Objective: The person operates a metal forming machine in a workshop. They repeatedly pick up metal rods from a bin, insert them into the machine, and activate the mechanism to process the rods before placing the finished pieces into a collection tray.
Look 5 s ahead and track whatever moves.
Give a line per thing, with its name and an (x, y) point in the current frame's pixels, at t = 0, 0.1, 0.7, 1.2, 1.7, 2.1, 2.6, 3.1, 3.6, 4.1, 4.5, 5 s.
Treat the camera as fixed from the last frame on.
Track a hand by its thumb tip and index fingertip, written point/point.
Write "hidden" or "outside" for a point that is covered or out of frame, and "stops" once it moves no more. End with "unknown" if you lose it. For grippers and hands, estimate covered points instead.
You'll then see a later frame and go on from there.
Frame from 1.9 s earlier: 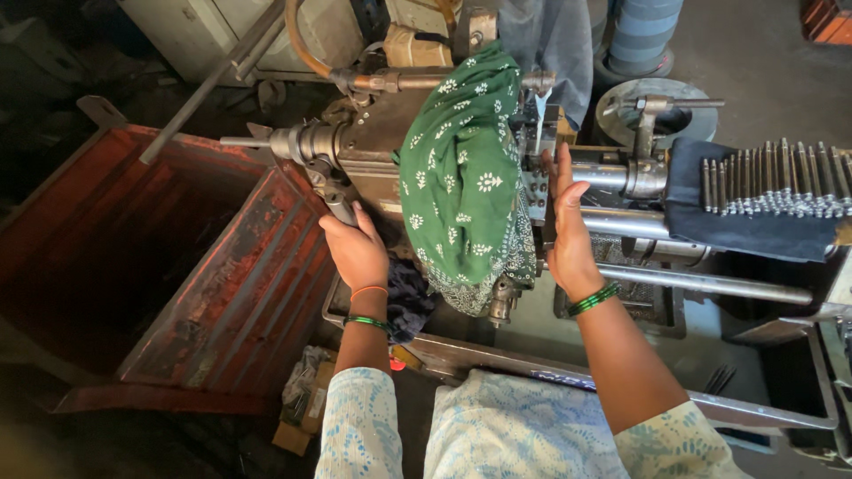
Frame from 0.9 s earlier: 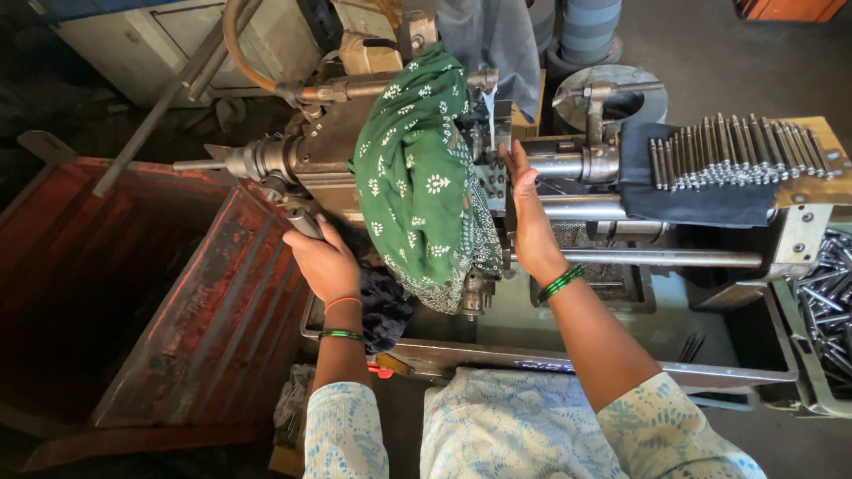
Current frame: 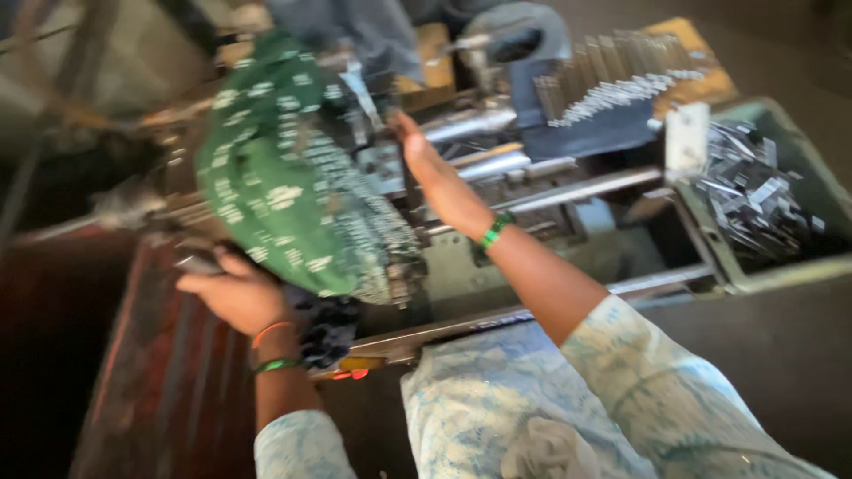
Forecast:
thin steel rod: hidden hidden hidden hidden hidden (471, 111) (451, 119) stops
left hand: (220, 245)/(194, 261) (222, 245)/(192, 262) (222, 255)/(189, 269) (230, 241)/(172, 272) (229, 258)/(172, 283) (222, 244)/(197, 261) (223, 245)/(201, 263) (224, 245)/(204, 263) (237, 251)/(207, 263) stops
right hand: (413, 138)/(400, 112) (427, 131)/(424, 105) (524, 90)/(526, 68) (532, 80)/(537, 66) (530, 83)/(527, 72) (454, 113)/(456, 104) (435, 125)/(435, 120) (437, 125)/(435, 122) (436, 125)/(435, 121) stops

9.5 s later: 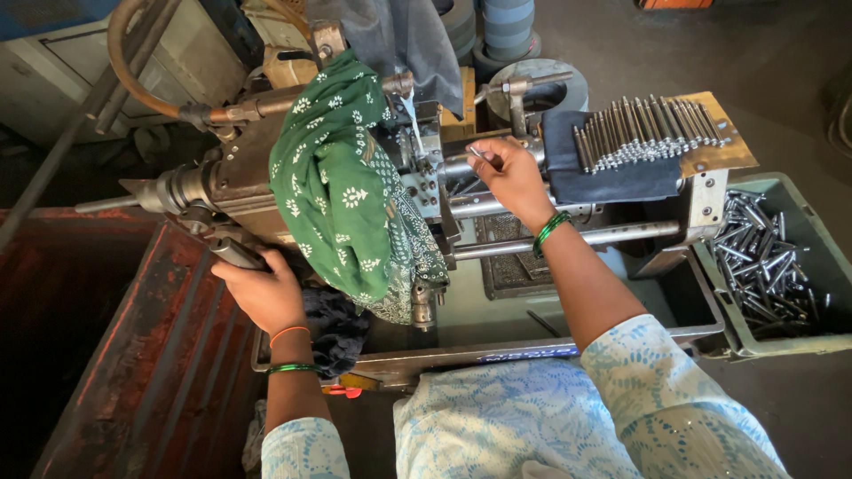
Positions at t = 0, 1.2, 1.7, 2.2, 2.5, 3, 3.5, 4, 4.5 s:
thin steel rod: (479, 154) (478, 155) (433, 153) (447, 148) (450, 150) (445, 148) (434, 153) hidden hidden
right hand: (470, 161)/(470, 147) (465, 155)/(467, 155) (432, 147)/(433, 147) (457, 134)/(464, 152) (458, 135)/(464, 153) (472, 137)/(461, 138) (447, 148)/(440, 142) (447, 156)/(430, 150) (454, 167)/(429, 148)

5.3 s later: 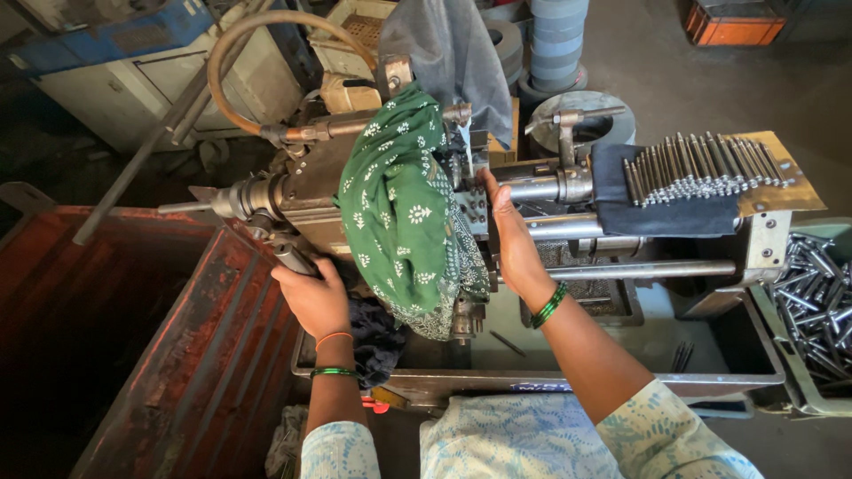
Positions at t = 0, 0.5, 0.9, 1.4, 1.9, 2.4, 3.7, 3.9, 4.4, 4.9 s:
metal machine lever handle: (293, 259) (292, 260) (291, 259) (293, 260) (291, 260) (291, 259) hidden hidden hidden (274, 254)
left hand: (318, 256)/(293, 267) (317, 257)/(292, 267) (317, 257)/(295, 268) (318, 258)/(291, 265) (320, 256)/(285, 258) (327, 241)/(284, 252) (317, 238)/(282, 243) (315, 238)/(280, 243) (312, 243)/(275, 248) (307, 240)/(268, 245)
right hand: (507, 188)/(482, 171) (505, 189)/(482, 172) (508, 191)/(485, 171) (549, 189)/(501, 195) (553, 304)/(550, 305) (649, 332)/(643, 316) (774, 289)/(784, 279) (780, 284)/(783, 284) (762, 262)/(779, 263) (758, 265)/(774, 273)

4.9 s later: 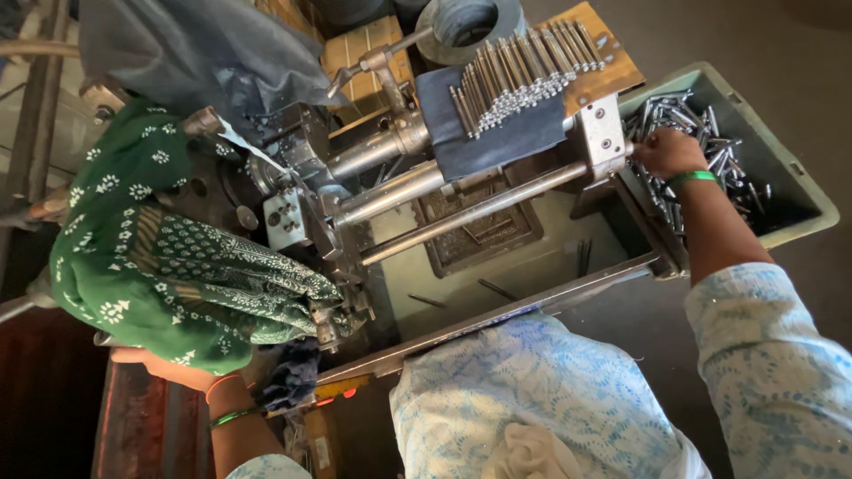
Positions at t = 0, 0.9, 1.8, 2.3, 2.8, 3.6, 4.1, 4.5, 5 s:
metal machine lever handle: (106, 338) (105, 339) (110, 339) (111, 339) (112, 338) (130, 333) (133, 334) (135, 333) (146, 325)
handful of steel rods: hidden hidden hidden (707, 154) (696, 179) (715, 169) (678, 210) (592, 54) (436, 101)
left hand: (139, 307)/(99, 329) (135, 304)/(88, 328) (145, 297)/(99, 325) (142, 302)/(93, 328) (145, 302)/(100, 327) (160, 295)/(115, 331) (160, 312)/(129, 333) (157, 312)/(124, 334) (171, 312)/(150, 332)
right hand: (626, 143)/(644, 144) (625, 153)/(647, 157) (623, 147)/(635, 142) (714, 115)/(706, 132) (690, 171)/(683, 164) (705, 148)/(701, 157) (662, 213)/(662, 201) (603, 88)/(605, 37) (444, 113)/(456, 78)

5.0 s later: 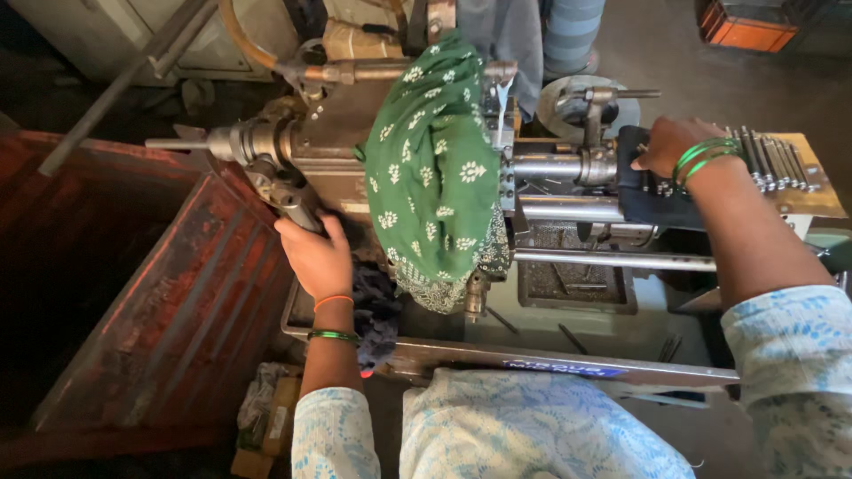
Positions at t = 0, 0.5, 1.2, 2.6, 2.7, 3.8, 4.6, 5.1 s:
handful of steel rods: (647, 150) (644, 169) stops
thin steel rod: hidden (655, 127) (501, 143) hidden hidden hidden hidden hidden
right hand: (630, 165)/(652, 142) (643, 143)/(645, 129) (497, 137)/(500, 156) (521, 142)/(498, 139) (524, 149)/(500, 140) (538, 165)/(503, 147) (535, 163)/(503, 146) (542, 162)/(501, 145)

